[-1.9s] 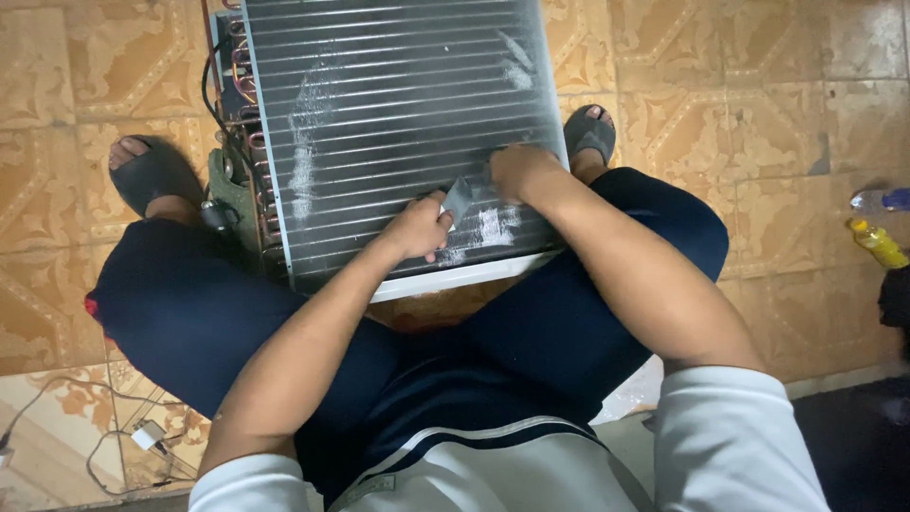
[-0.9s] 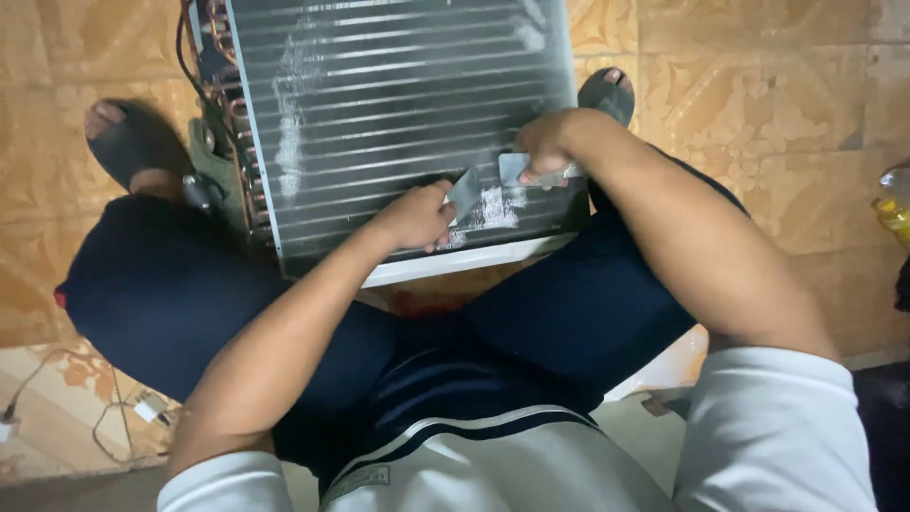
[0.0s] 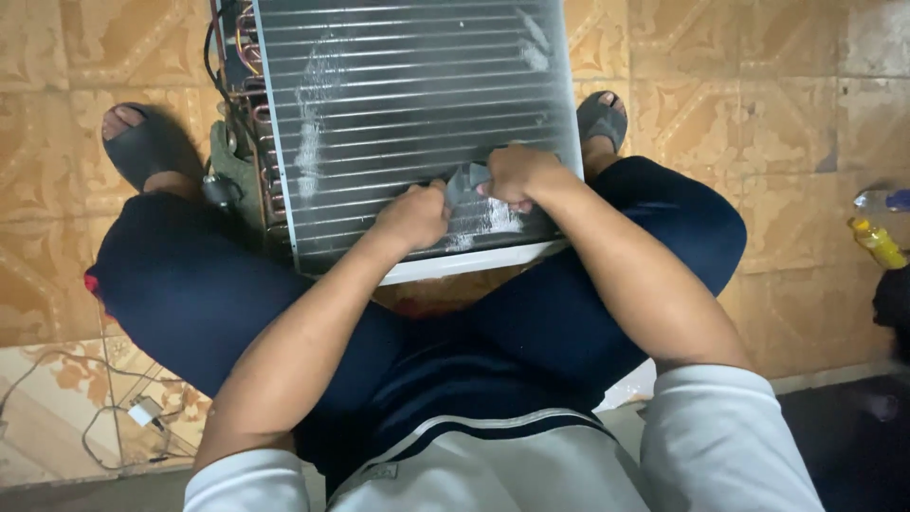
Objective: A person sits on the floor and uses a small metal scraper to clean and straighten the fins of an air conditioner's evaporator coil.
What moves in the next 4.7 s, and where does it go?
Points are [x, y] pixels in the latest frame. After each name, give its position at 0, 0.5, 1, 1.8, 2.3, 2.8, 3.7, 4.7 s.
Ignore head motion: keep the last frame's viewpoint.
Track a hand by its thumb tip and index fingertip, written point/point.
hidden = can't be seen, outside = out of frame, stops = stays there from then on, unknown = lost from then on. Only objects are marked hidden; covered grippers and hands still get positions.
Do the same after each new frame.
small metal scraper: [455, 196] [461, 200] [463, 199] [467, 206] [487, 217] [494, 218] stops
small metal scraper: [479, 179] [482, 182] [482, 183] hidden hidden [508, 201] stops
left hand: [446, 216]/[438, 201] [452, 215]/[447, 208] [456, 216]/[448, 212] [463, 222]/[459, 217] [479, 231]/[473, 224] [489, 231]/[485, 230] stops
right hand: [489, 191]/[511, 206] [489, 191]/[508, 202] [491, 195]/[508, 205] [524, 195]/[540, 193] [518, 203]/[532, 193] [517, 215]/[536, 210] [512, 217]/[539, 225] [519, 214]/[542, 221]

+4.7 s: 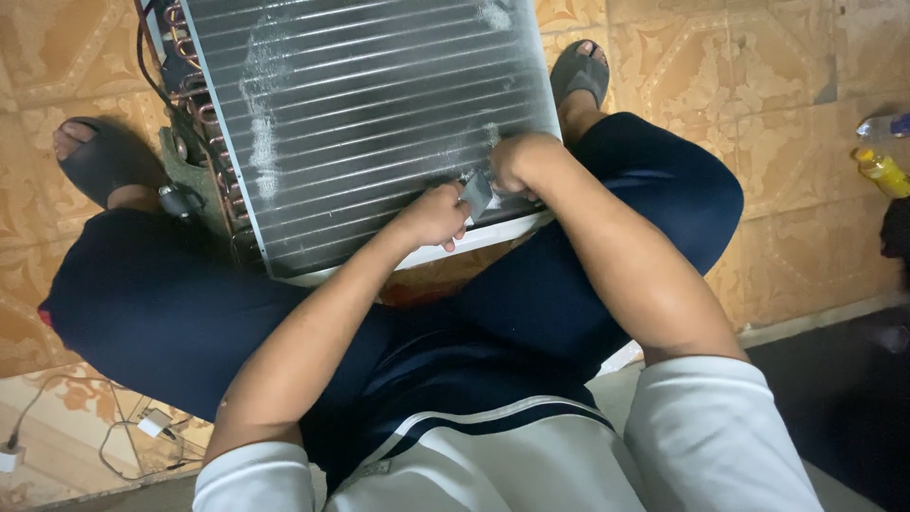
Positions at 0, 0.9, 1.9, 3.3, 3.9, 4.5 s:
right hand: [499, 188]/[523, 193] [498, 188]/[519, 191] [495, 192]/[517, 199] [515, 177]/[525, 178] [516, 190]/[525, 196] [522, 192]/[527, 193]

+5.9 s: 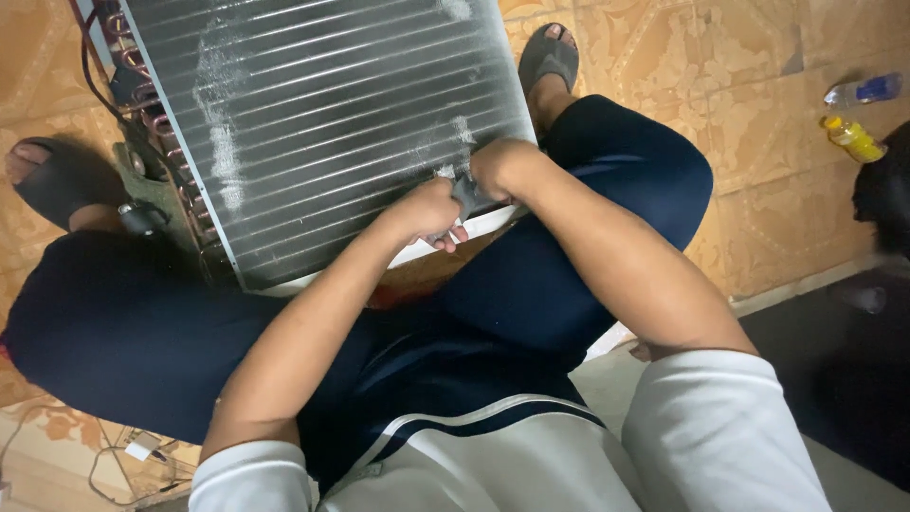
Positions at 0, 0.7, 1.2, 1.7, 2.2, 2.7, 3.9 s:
left hand: [452, 206]/[454, 205] [459, 205]/[459, 188] [443, 200]/[446, 186] [448, 208]/[449, 193] [450, 202]/[453, 184] [443, 205]/[447, 190] [447, 209]/[449, 199]
right hand: [501, 189]/[507, 195] [481, 189]/[503, 196] [499, 182]/[513, 192] [500, 185]/[513, 194] [485, 183]/[511, 195] [494, 183]/[509, 195] [491, 195]/[505, 205]

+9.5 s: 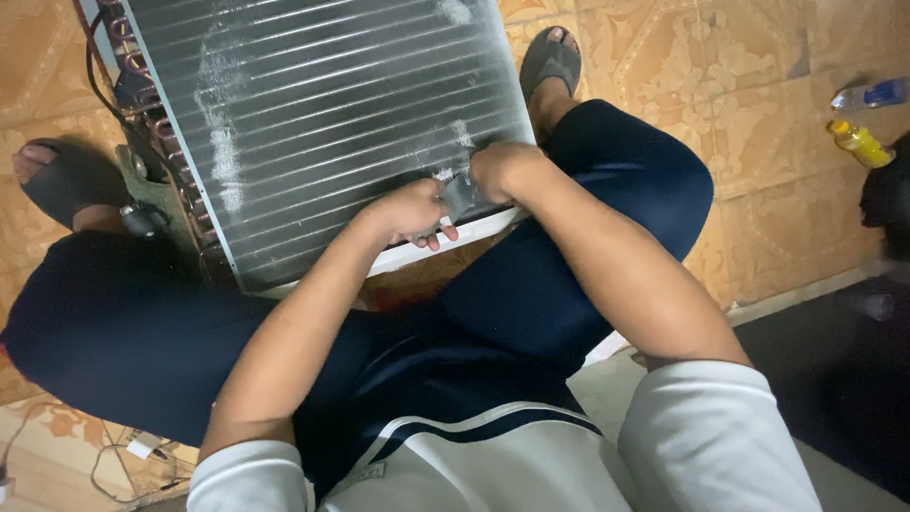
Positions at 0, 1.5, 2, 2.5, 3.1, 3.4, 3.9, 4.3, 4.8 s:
left hand: [441, 209]/[442, 194] [441, 210]/[443, 199] [444, 211]/[443, 194] [448, 212]/[450, 212] [448, 210]/[450, 212] [440, 210]/[445, 204] stops

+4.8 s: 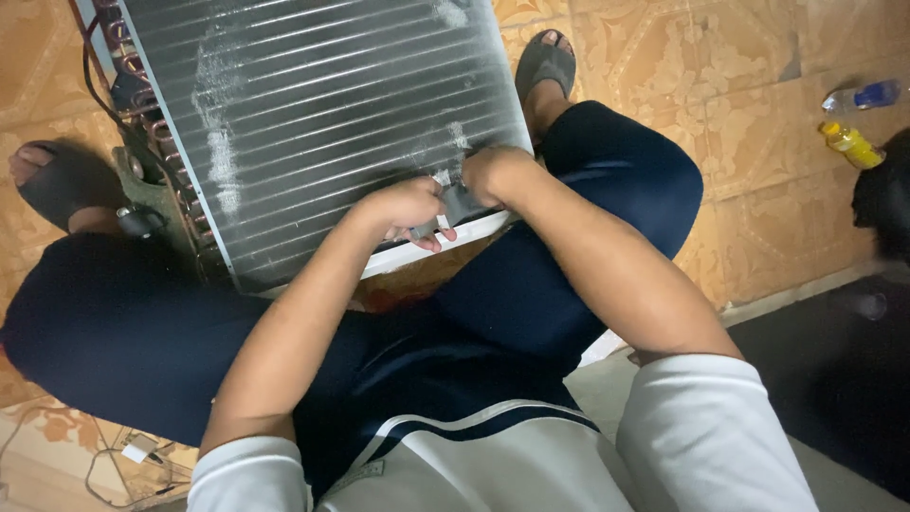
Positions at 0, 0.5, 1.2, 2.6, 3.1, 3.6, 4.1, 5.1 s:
small metal scraper: [451, 206] [449, 202] [453, 206] [451, 197] [452, 200] [452, 200] [451, 199] [443, 188]
small metal scraper: [464, 189] [462, 186] [461, 189] [465, 179] [463, 183] [464, 183] [461, 181] [464, 169]
left hand: [443, 207]/[444, 201] [437, 205]/[445, 204] [438, 210]/[449, 208] [438, 205]/[448, 197] [442, 205]/[448, 196] [439, 202]/[445, 192] [443, 202]/[448, 195] [428, 191]/[436, 180]
right hand: [492, 197]/[496, 202] [486, 198]/[497, 204] [473, 200]/[492, 206] [496, 188]/[493, 193] [493, 189]/[491, 195] [494, 190]/[490, 198] [490, 189]/[492, 195] [490, 176]/[493, 182]

